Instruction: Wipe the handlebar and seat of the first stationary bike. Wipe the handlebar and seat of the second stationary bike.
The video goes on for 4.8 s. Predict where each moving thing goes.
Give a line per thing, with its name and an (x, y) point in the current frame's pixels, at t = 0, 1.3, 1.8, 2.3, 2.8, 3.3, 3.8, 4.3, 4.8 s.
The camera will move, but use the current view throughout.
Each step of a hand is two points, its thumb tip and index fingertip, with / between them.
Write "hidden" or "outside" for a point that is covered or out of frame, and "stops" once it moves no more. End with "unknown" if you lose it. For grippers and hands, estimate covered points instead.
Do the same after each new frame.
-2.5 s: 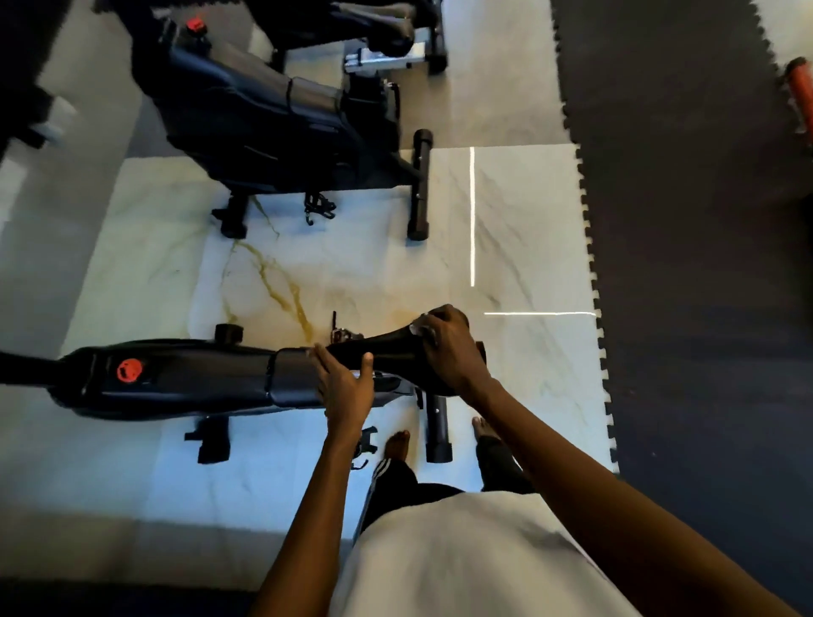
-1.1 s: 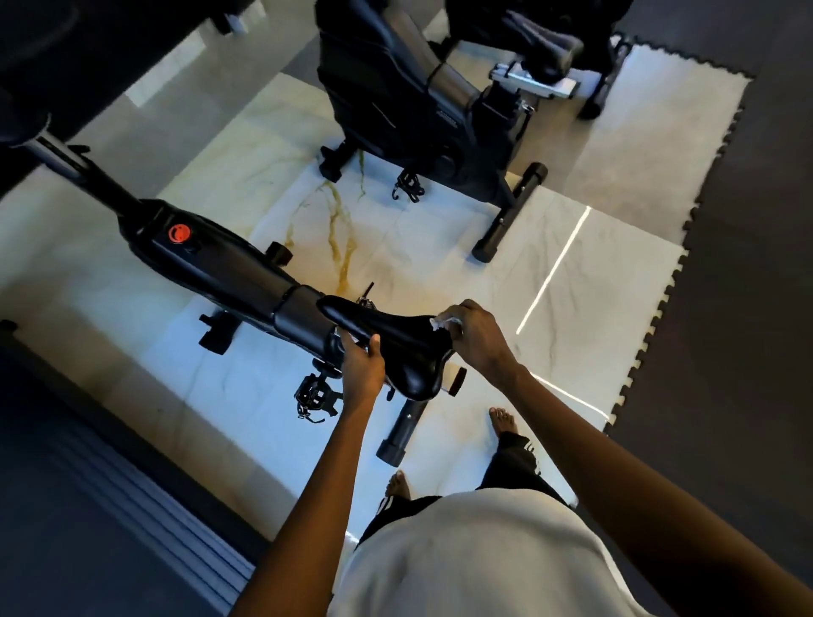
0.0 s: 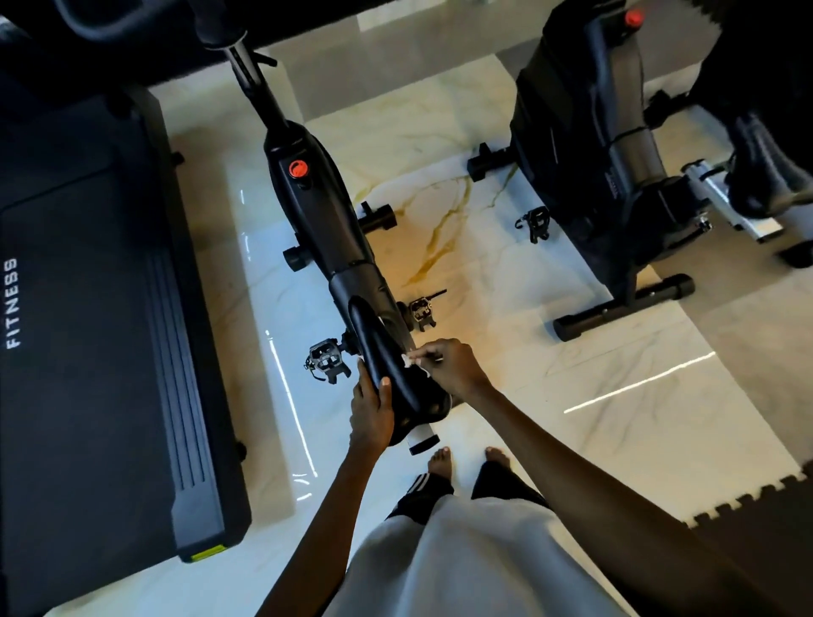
small white cleaning wipe: (412, 359) (440, 384) (512, 294) (745, 55) outside outside outside outside outside
left hand: (387, 376)/(362, 361) (389, 374)/(362, 363) (369, 342)/(355, 328) (459, 123)/(449, 108) outside outside outside outside outside
right hand: (421, 361)/(412, 358) (450, 382)/(447, 382) (511, 299)/(505, 297) (726, 66)/(744, 46) outside outside outside outside outside

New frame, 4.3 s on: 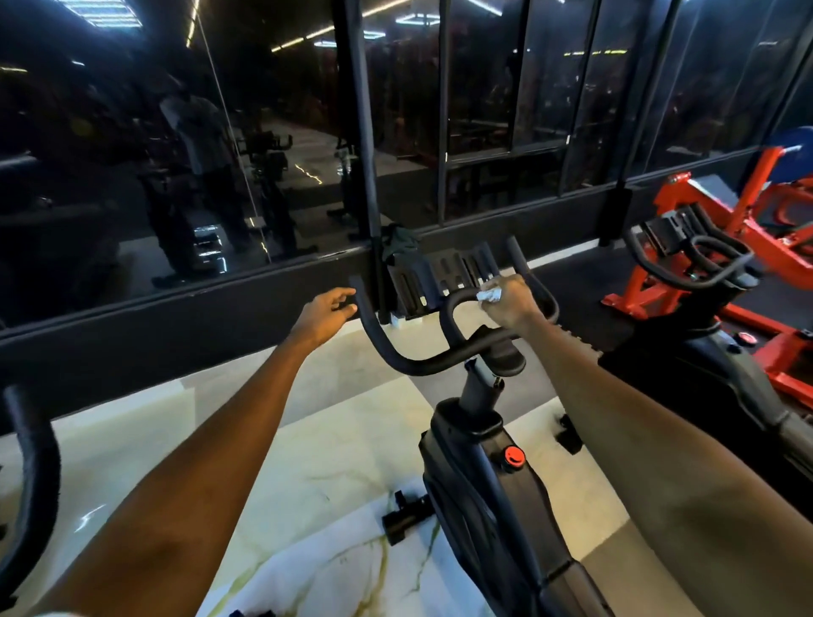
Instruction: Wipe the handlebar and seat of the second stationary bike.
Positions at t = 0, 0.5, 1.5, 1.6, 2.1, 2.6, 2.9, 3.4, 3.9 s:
small white cleaning wipe: (489, 295) (456, 353) (430, 362) (420, 366) (418, 363) (419, 361) (404, 360) (405, 353) (382, 330)
left hand: (354, 311)/(357, 296) (393, 352)/(399, 346) (394, 361)/(401, 350) (391, 359)/(398, 348) (383, 352)/(394, 343) (378, 342)/(386, 334) (371, 320)/(377, 317) (361, 299)/(371, 295) (349, 283)/(363, 272)
right hand: (481, 311)/(481, 301) (455, 360)/(449, 351) (429, 369)/(426, 356) (422, 372)/(420, 358) (414, 374)/(419, 360) (409, 372)/(421, 356) (395, 371)/(404, 358) (398, 357)/(407, 352) (377, 335)/(384, 330)

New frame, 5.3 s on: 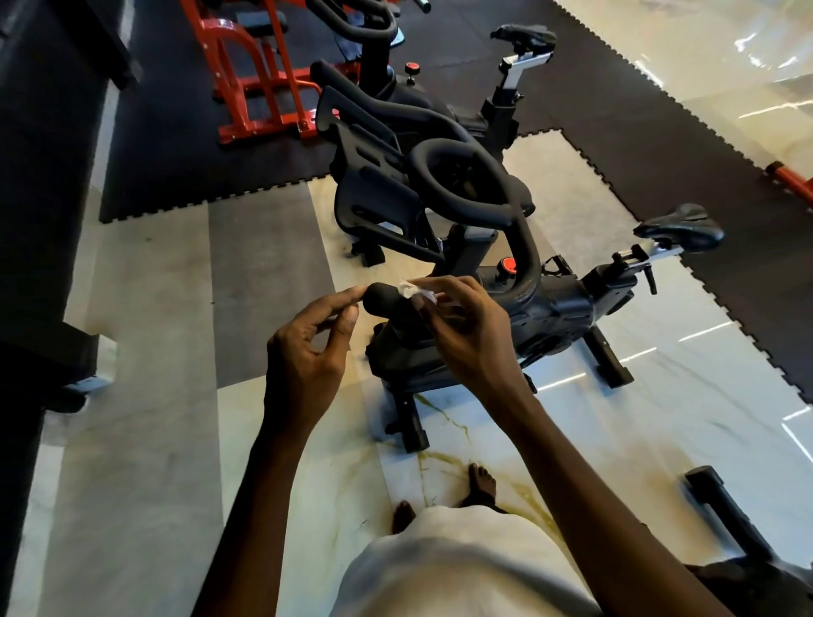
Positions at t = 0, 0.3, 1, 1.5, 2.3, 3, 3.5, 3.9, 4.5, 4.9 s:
small white cleaning wipe: (414, 293) (377, 300) (502, 294) (532, 252) (539, 246) (508, 203) (514, 198) (513, 190) (479, 204) (464, 203)
left hand: (347, 309)/(354, 285) (329, 296)/(340, 276) (452, 334)/(440, 299) (496, 319)/(480, 292) (536, 275)/(508, 259) (540, 259)/(507, 243) (530, 237)/(499, 244) (529, 234)/(500, 240) (529, 231)/(498, 240) (523, 229)/(487, 231)
right hand: (421, 307)/(416, 286) (405, 315)/(399, 292) (512, 305)/(509, 287) (540, 256)/(536, 240) (552, 244)/(538, 235) (525, 213)/(516, 199) (527, 206)/(519, 196) (527, 202)/(517, 195) (487, 199)/(474, 199) (469, 191)/(454, 191)

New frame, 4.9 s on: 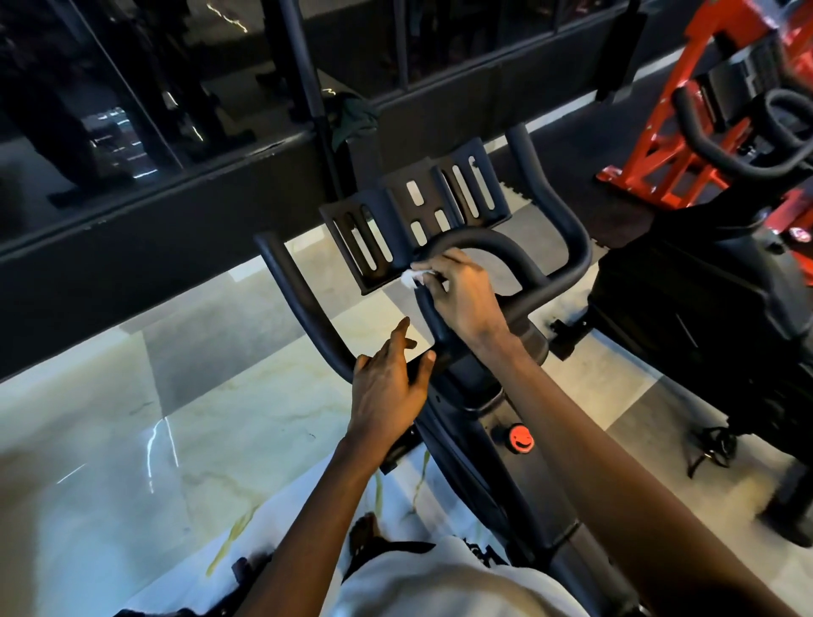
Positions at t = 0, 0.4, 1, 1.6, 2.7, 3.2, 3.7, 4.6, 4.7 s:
small white cleaning wipe: (413, 277) (423, 271) (454, 229) (476, 229) (531, 286) (527, 297) (467, 308) (526, 341) (518, 355)
left hand: (428, 349)/(406, 315) (445, 319)/(413, 279) (447, 296)/(413, 256) (446, 288)/(417, 249) (489, 329)/(474, 305) (489, 333)/(469, 291) (478, 342)/(431, 273) (490, 333)/(485, 301) (494, 329)/(491, 297)
right hand: (429, 276)/(418, 263) (438, 269)/(430, 254) (466, 237)/(463, 225) (476, 237)/(473, 225) (536, 288)/(531, 279) (531, 296)/(522, 286) (476, 304)/(463, 305) (533, 353)/(524, 338) (527, 366)/(516, 352)

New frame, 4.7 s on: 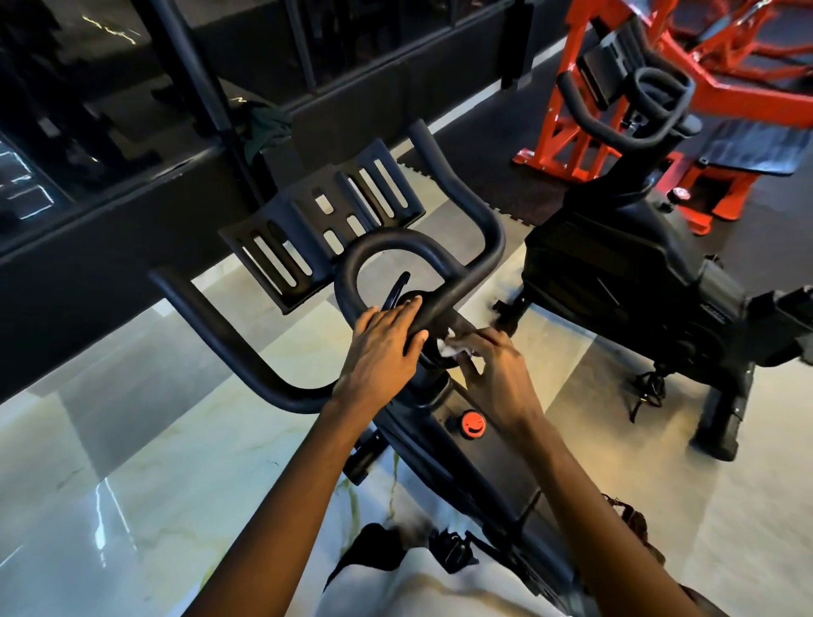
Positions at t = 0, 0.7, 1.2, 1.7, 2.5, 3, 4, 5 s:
small white cleaning wipe: (448, 349) (492, 271) (491, 250) (502, 230) (482, 211) (465, 198) (439, 163) (430, 152)
left hand: (421, 328)/(414, 296) (438, 317)/(423, 286) (465, 284)/(454, 248) (482, 267)/(467, 254) (495, 257)/(480, 249) (446, 234)/(427, 225) (440, 235)/(425, 219) (439, 231)/(420, 216)
right hand: (458, 357)/(446, 345) (489, 279)/(488, 269) (499, 257)/(495, 246) (507, 240)/(500, 230) (492, 205)/(477, 201) (475, 204)/(463, 200) (446, 167)/(440, 159) (431, 158)/(427, 151)

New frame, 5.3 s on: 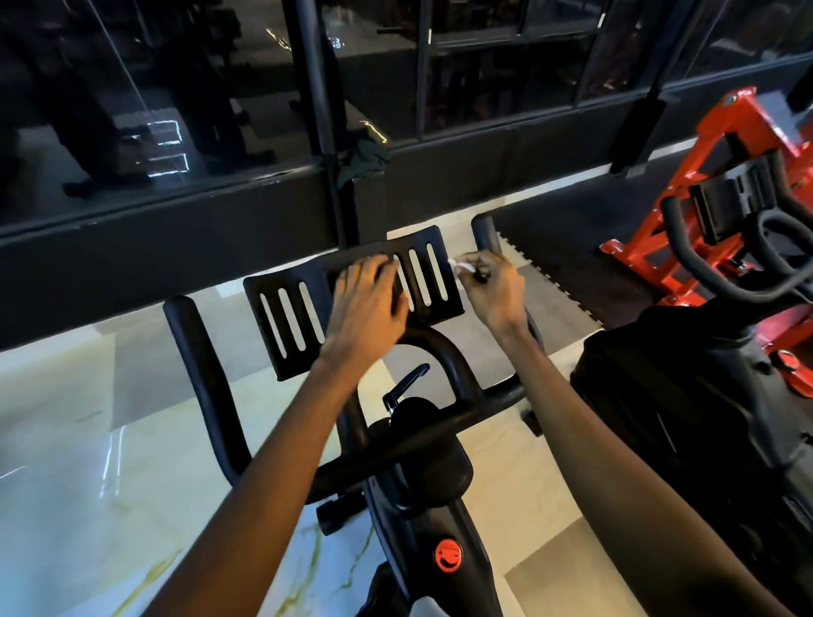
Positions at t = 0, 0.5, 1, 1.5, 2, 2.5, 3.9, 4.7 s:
small white cleaning wipe: (460, 266) (436, 256) (438, 305) (412, 252) (408, 294) (423, 260) (369, 258) (363, 255)
left hand: (402, 286)/(389, 251) (374, 265)/(368, 231) (375, 266)/(373, 231) (375, 268)/(372, 231) (376, 268)/(371, 231) (374, 272)/(372, 230) (326, 270)/(337, 239) (286, 284)/(299, 262)
right hand: (458, 266)/(458, 258) (444, 261)/(438, 248) (445, 309)/(438, 306) (414, 255)/(415, 249) (412, 294)/(407, 287) (428, 268)/(428, 264) (378, 265)/(376, 255) (369, 258)/(362, 245)

